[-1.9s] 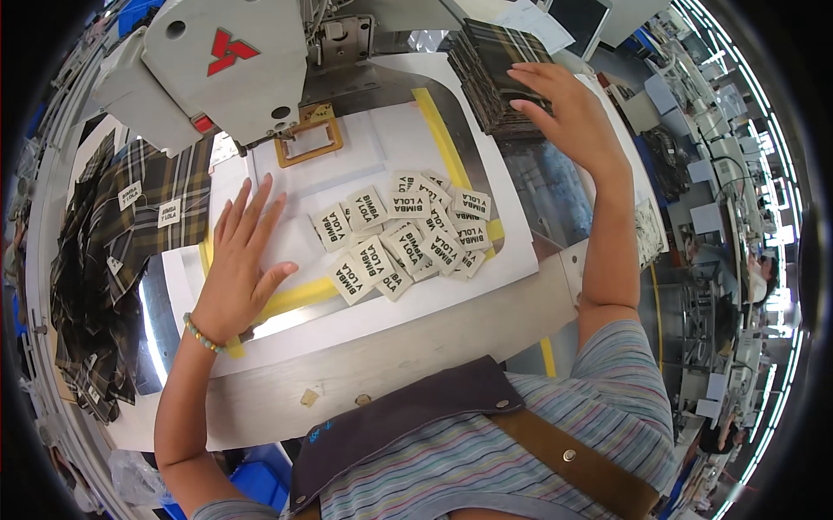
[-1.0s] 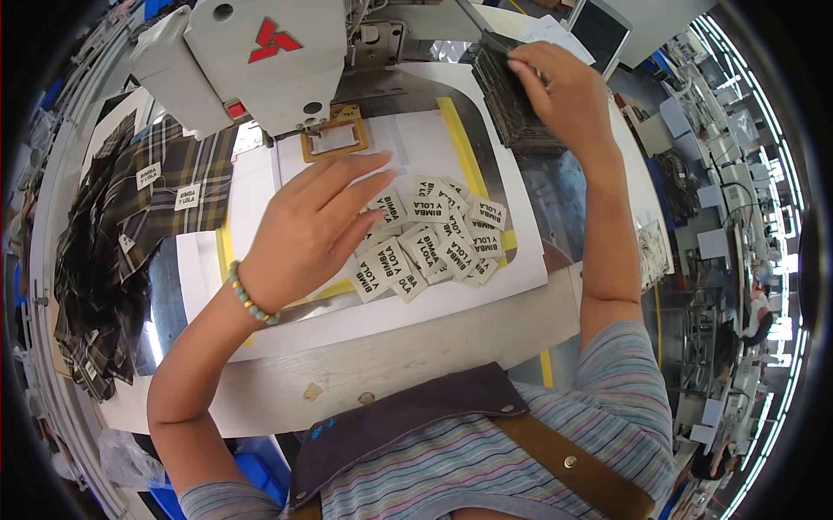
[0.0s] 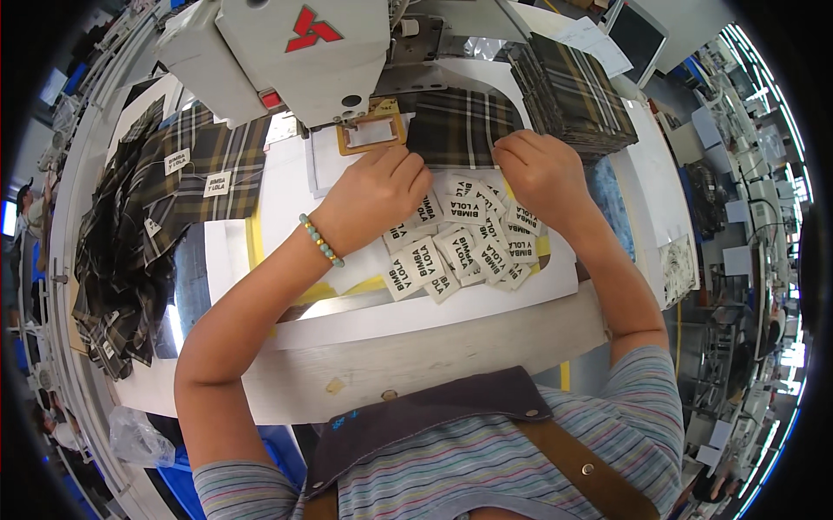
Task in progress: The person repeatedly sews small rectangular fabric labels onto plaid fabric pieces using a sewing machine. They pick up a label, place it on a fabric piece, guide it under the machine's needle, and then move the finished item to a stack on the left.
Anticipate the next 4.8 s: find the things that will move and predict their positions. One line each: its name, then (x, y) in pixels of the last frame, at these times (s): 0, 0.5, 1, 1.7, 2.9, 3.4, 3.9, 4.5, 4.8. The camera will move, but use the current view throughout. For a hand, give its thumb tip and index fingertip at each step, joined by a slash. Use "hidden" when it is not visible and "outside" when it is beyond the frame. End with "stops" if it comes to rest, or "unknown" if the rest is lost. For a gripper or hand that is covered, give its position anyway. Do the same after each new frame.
plaid fabric piece: (458, 127) (372, 141) (370, 145) stops
Bimba y Lola label: hidden hidden hidden hidden (466, 189) (449, 156) (396, 184) (392, 135) (376, 139)
left hand: (400, 190)/(413, 175) (311, 200)/(321, 184) (306, 221)/(324, 184) (300, 218)/(325, 181) (304, 218)/(325, 190) (337, 218)/(346, 186) (386, 206)/(382, 191) (342, 175)/(340, 153) (350, 182)/(355, 154)
right hand: (507, 166)/(502, 160) (443, 160)/(428, 142) (447, 185)/(429, 150) (453, 177)/(431, 154) (472, 184)/(459, 162) (466, 166)/(474, 162) (422, 182)/(418, 169) (407, 128)/(410, 129) (387, 124)/(388, 124)

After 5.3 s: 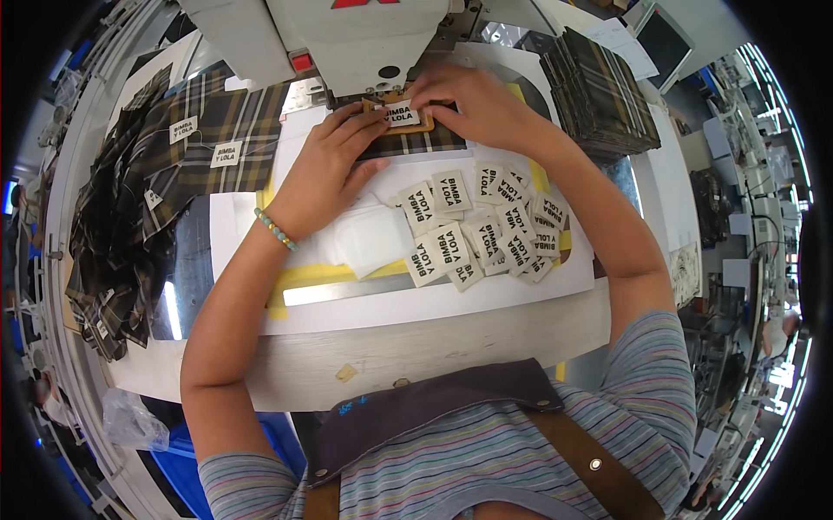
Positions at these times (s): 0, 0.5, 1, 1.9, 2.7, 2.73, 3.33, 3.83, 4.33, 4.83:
plaid fabric piece: (405, 127) (405, 127) (391, 126) (390, 124) (389, 123) (391, 122) (399, 111) (374, 126) (378, 124) (381, 122)
Bimba y Lola label: (402, 113) (398, 116) (387, 116) (385, 117) (388, 106) (391, 104) (403, 105) (372, 120) (377, 117) (378, 116)
left hand: (377, 162)/(383, 125) (380, 161)/(378, 124) (336, 159)/(347, 128) (337, 163)/(346, 132) (346, 154)/(349, 123) (347, 152)/(350, 121) (322, 160)/(333, 126) (351, 155)/(364, 123) (359, 154)/(373, 126) (360, 154)/(370, 124)
right hand: (428, 110)/(415, 104) (441, 127)/(416, 117) (427, 129)/(390, 123) (421, 125)/(388, 122) (417, 111)/(384, 111) (418, 108)/(387, 108) (461, 118)/(441, 106) (490, 137)/(475, 126) (522, 140)/(507, 127) (545, 145)/(534, 127)

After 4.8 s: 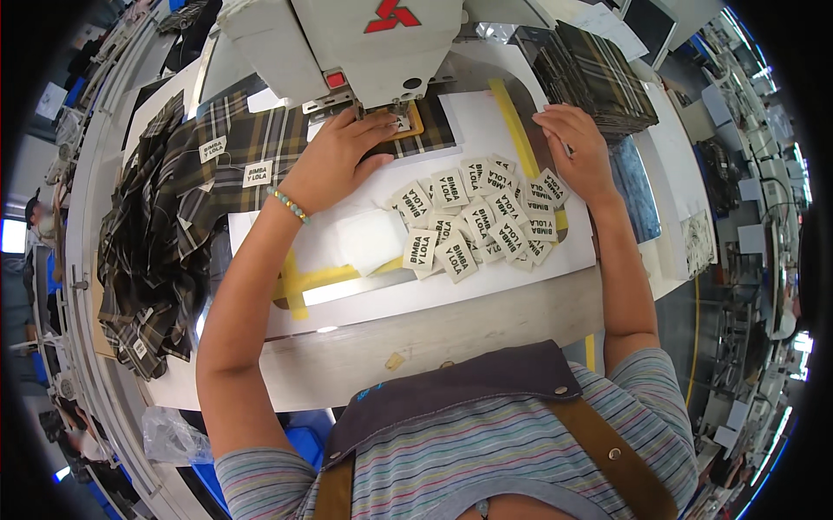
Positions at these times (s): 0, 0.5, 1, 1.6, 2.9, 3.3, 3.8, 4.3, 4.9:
plaid fabric piece: (402, 127) (394, 120) (385, 120) (415, 121) (291, 150) stops
Bimba y Lola label: (398, 122) (290, 154) stops
white translucent backing sheet: hidden hidden hidden (382, 233) (392, 219) (415, 181) (466, 129) (427, 118) (417, 121)
left hand: (385, 159)/(391, 131) (355, 145)/(360, 120) (335, 159)/(323, 131) (374, 139)/(360, 135) (392, 163)/(393, 163) (410, 183)/(411, 170) (382, 204)/(389, 187) (437, 208)/(433, 154) (420, 203)/(410, 147)
right hand: (551, 133)/(539, 118) (535, 132)/(518, 113) (450, 138)/(444, 120) (465, 150)/(465, 130) (417, 206)/(422, 195) (429, 176)/(436, 175) (479, 129)/(476, 123) (444, 104)/(443, 97) (445, 170)/(435, 135)

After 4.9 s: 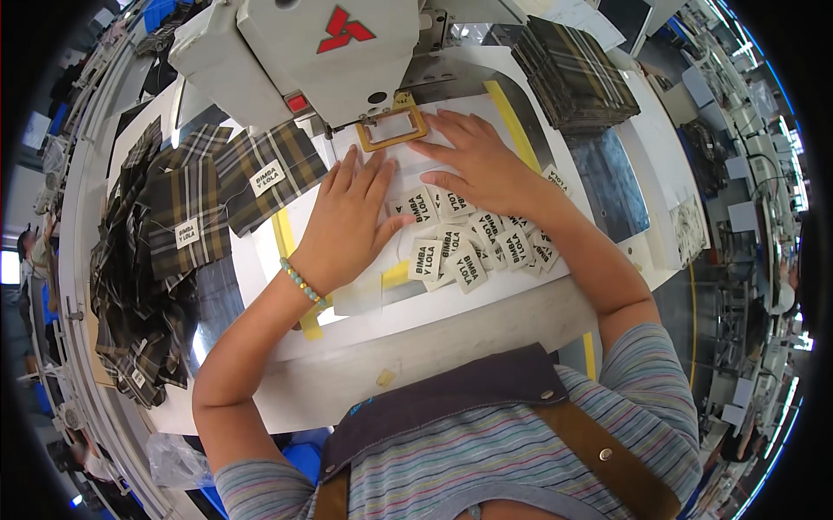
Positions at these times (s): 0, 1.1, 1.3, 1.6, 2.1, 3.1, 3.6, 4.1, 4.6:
plaid fabric piece: (582, 65) (582, 65) (583, 62) (574, 56) (544, 57) (413, 123) (396, 136) (394, 138) (391, 140)
left hand: (403, 217)/(389, 160) (408, 220)/(391, 156) (395, 255)/(385, 182) (429, 267)/(424, 204) (432, 207)/(451, 166) (365, 186)/(374, 172) (349, 216)/(356, 177) (345, 220)/(351, 189) (349, 222)/(351, 194)
right hand: (427, 181)/(414, 145) (537, 98)/(531, 77) (592, 94)/(585, 82) (590, 91)/(588, 88) (534, 77)/(532, 67) (468, 153)/(466, 150) (467, 171)/(454, 142) (477, 162)/(453, 143) (480, 168)/(459, 150)

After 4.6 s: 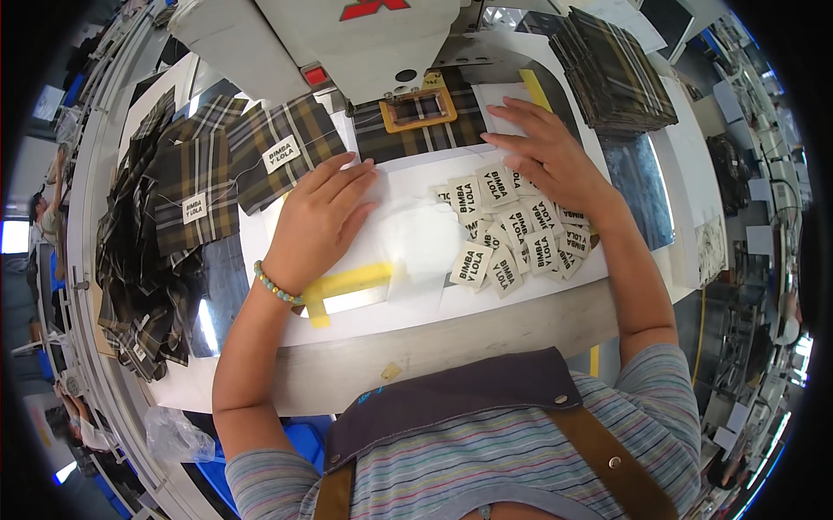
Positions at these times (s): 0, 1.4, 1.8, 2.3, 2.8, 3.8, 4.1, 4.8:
Bimba y Lola label: hidden (506, 187) (447, 196) (447, 150) (426, 112) (420, 113) stops
left hand: (366, 206)/(371, 176) (357, 192)/(366, 167) (439, 181)/(446, 171) (417, 168)/(418, 140) (401, 167)/(405, 136) (404, 169)/(405, 123) stops
right hand: (510, 161)/(489, 139) (512, 192)/(515, 181) (491, 198)/(478, 186) (466, 141)/(462, 136) (430, 97)/(429, 93) (458, 109)/(440, 104) (465, 123)/(443, 117) (466, 128)/(439, 117)

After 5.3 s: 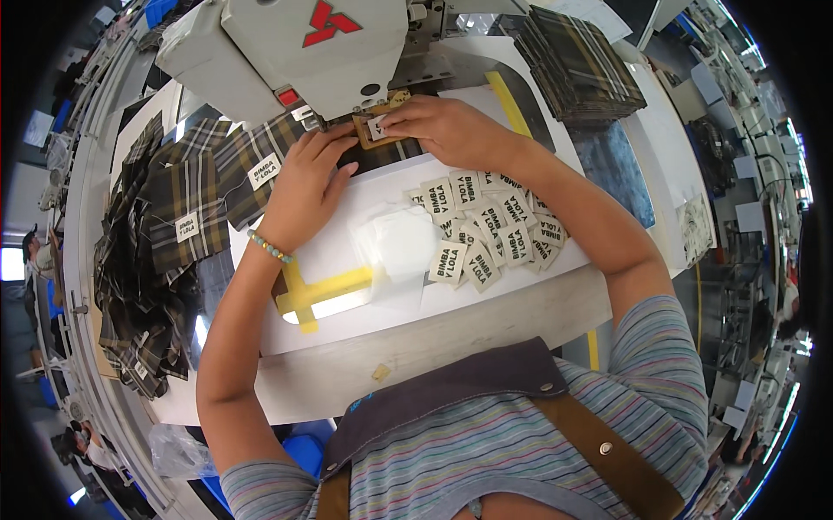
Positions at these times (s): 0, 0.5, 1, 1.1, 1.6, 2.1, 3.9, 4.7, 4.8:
left hand: (352, 170)/(354, 141) (343, 177)/(345, 144) (340, 177)/(344, 142) (341, 175)/(344, 142) (334, 165)/(333, 133) (313, 179)/(321, 148) (373, 158)/(384, 127) (323, 171)/(324, 139) (325, 174)/(324, 142)
right hand: (416, 135)/(387, 134) (412, 134)/(382, 132) (408, 136)/(382, 133) (408, 135)/(381, 134) (406, 123)/(378, 121) (498, 81)/(475, 69) (489, 102)/(472, 94) (467, 128)/(448, 111) (456, 141)/(441, 120)

